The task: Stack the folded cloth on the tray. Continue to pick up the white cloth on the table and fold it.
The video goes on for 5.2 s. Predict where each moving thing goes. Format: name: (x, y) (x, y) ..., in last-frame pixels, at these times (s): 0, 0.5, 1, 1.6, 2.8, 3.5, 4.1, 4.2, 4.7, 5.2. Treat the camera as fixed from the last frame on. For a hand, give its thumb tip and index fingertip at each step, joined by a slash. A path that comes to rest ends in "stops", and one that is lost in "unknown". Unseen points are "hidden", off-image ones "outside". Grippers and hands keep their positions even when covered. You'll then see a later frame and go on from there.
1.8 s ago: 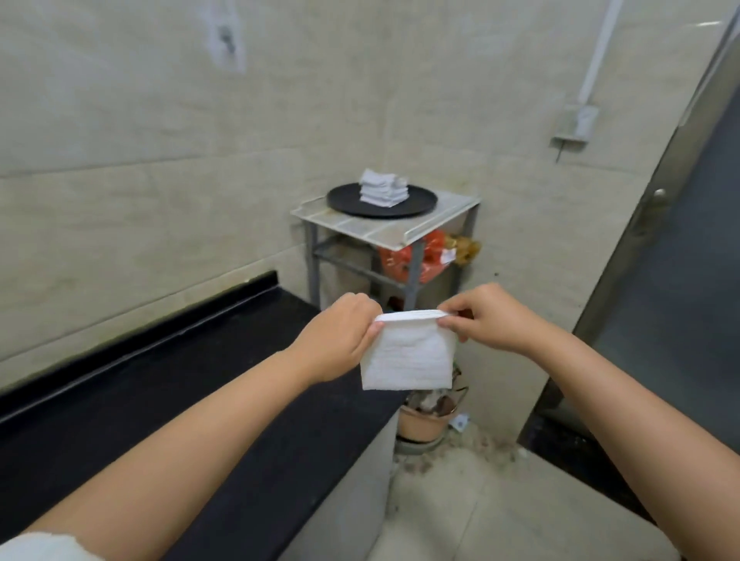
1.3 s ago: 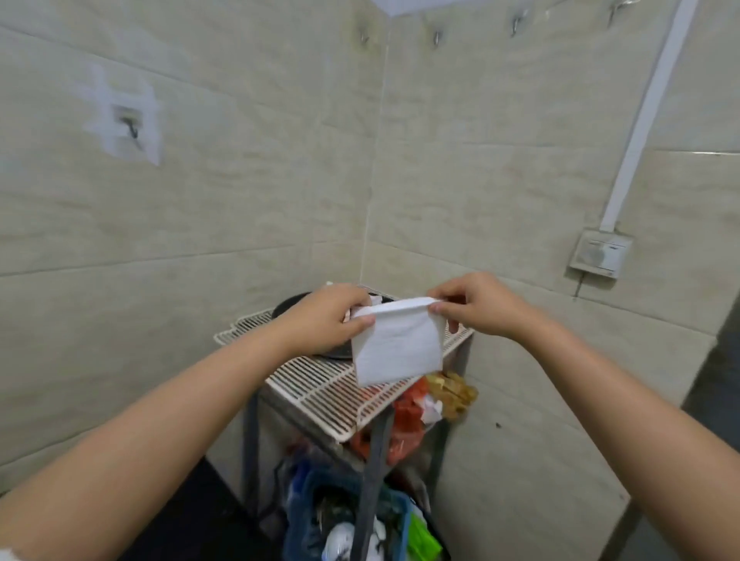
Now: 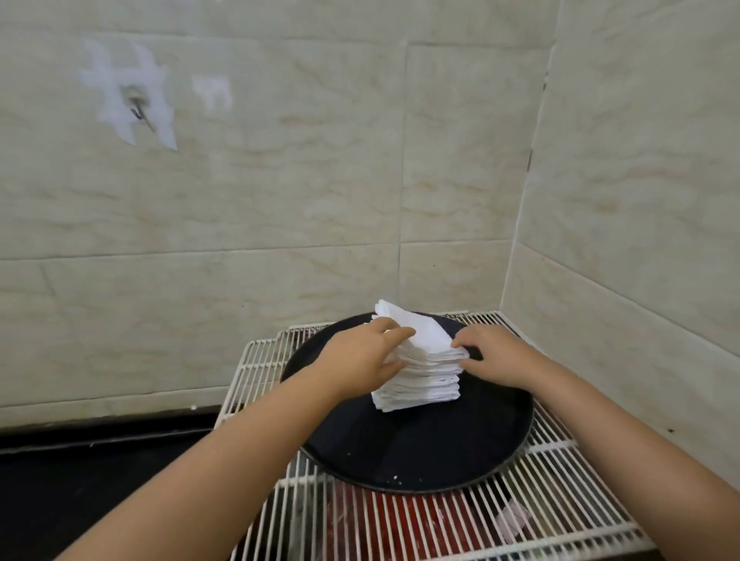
left hand: (406, 351)/(413, 320) outside unknown
right hand: (463, 359)/(467, 361) outside unknown

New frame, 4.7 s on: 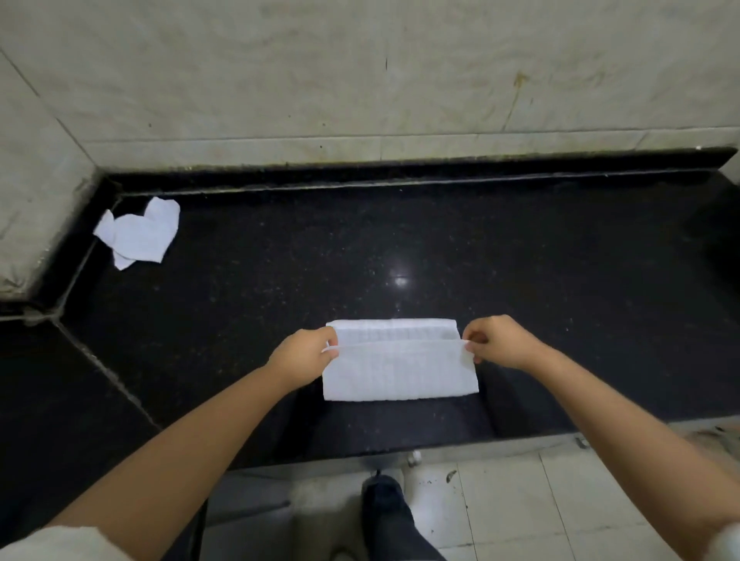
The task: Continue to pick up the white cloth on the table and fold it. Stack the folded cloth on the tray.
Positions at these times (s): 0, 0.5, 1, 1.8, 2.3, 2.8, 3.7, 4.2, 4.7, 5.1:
white cloth: (399, 362) (397, 349) (399, 259) (401, 299) (384, 293) (361, 294) (515, 327) outside outside outside
left hand: (334, 345)/(332, 350) (336, 321)/(338, 309) (328, 262)/(331, 258) (366, 304)/(349, 277) (353, 299)/(341, 274) (294, 316)/(284, 295) (473, 326)/(484, 322) outside outside outside
right hand: (470, 342)/(464, 345) (459, 320)/(451, 320) (465, 262)/(457, 259) (454, 309)/(468, 314) (404, 271)/(408, 272) (337, 321)/(333, 310) (544, 323)/(530, 318) outside outside outside

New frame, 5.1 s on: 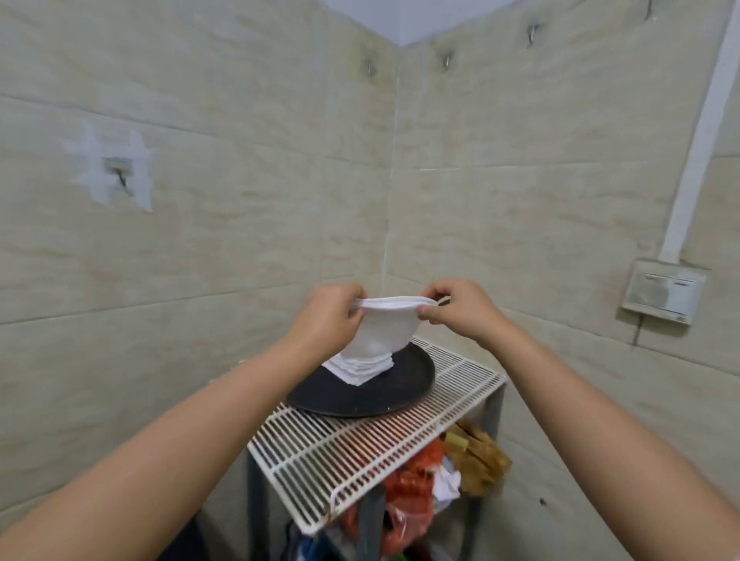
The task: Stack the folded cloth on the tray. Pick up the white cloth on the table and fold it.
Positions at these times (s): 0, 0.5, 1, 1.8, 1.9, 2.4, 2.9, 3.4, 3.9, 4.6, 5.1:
white cloth: (386, 325) (370, 303) (368, 322) hidden hidden hidden hidden hidden hidden hidden hidden
left hand: (359, 302)/(362, 297) (358, 304)/(359, 300) (365, 333)/(355, 313) unknown
right hand: (418, 310)/(414, 308) (387, 308)/(382, 307) (392, 335)/(384, 335) unknown

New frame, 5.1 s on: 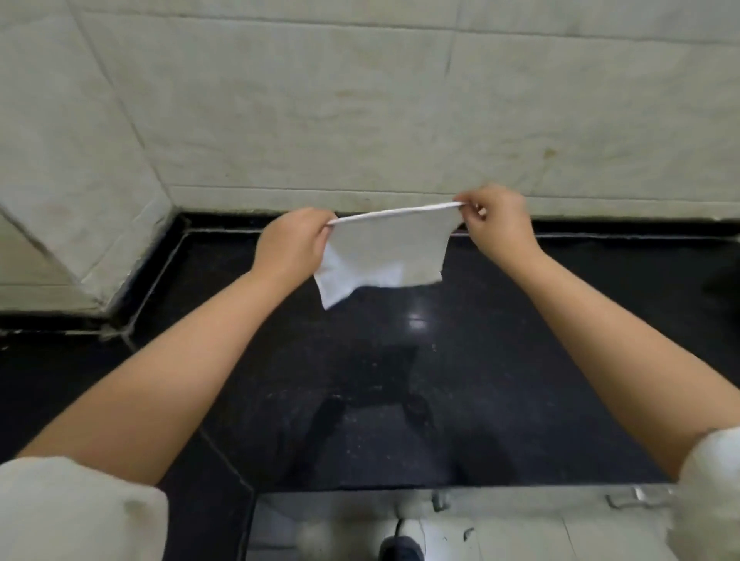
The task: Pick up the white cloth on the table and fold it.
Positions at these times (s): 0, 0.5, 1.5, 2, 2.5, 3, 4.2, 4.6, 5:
white cloth: (385, 250) (424, 391) (420, 380) (432, 340) (434, 340) (431, 339) (397, 339) (418, 345) (639, 380)
left hand: (326, 223)/(328, 225) (366, 408)/(367, 410) (359, 372)/(363, 360) (367, 400)/(369, 379) (412, 340)/(388, 318) (406, 342)/(387, 318) (377, 365)/(374, 361) (410, 393)/(410, 377) (597, 381)/(595, 372)
right hand: (469, 202)/(456, 198) (507, 421)/(493, 422) (479, 352)/(467, 354) (508, 385)/(492, 372) (489, 358)/(493, 356) (476, 342)/(481, 337) (433, 375)/(416, 356) (442, 359)/(431, 352) (663, 396)/(648, 379)

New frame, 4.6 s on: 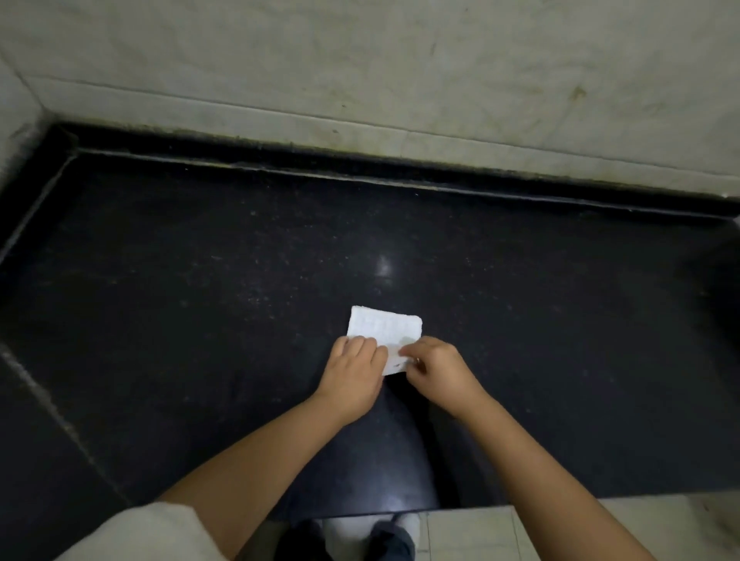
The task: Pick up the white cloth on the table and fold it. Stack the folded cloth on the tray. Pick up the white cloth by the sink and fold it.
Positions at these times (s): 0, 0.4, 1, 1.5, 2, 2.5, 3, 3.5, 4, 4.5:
white cloth: (385, 335) (644, 408) outside outside outside outside outside hidden hidden hidden
left hand: (371, 389)/(372, 371) (598, 404)/(596, 392) outside outside outside outside outside outside unknown
right hand: (413, 358)/(400, 346) (672, 431)/(657, 407) outside outside outside outside outside outside unknown

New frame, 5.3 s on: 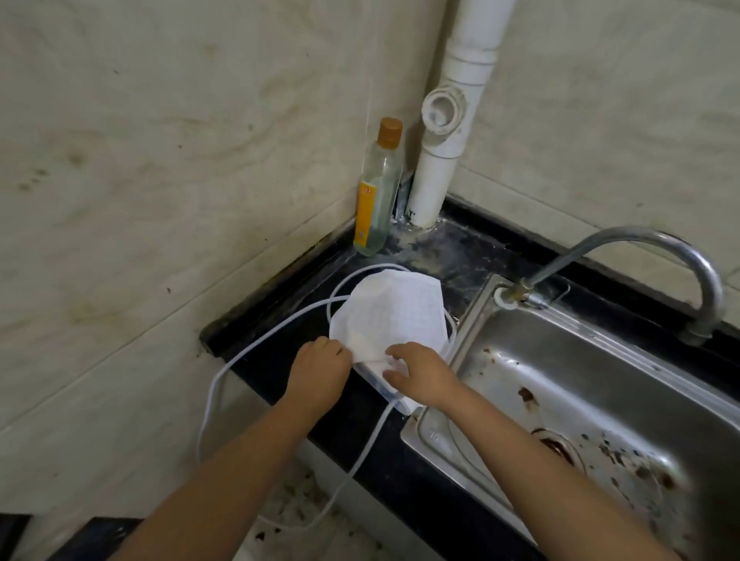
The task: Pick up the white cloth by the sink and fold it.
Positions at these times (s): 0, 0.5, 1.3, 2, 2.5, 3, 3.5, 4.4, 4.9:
white cloth: (391, 322) (484, 332) hidden hidden hidden hidden hidden hidden hidden
left hand: (333, 400)/(336, 387) (439, 287)/(424, 298) unknown
right hand: (384, 368)/(385, 347) (516, 311)/(510, 316) unknown

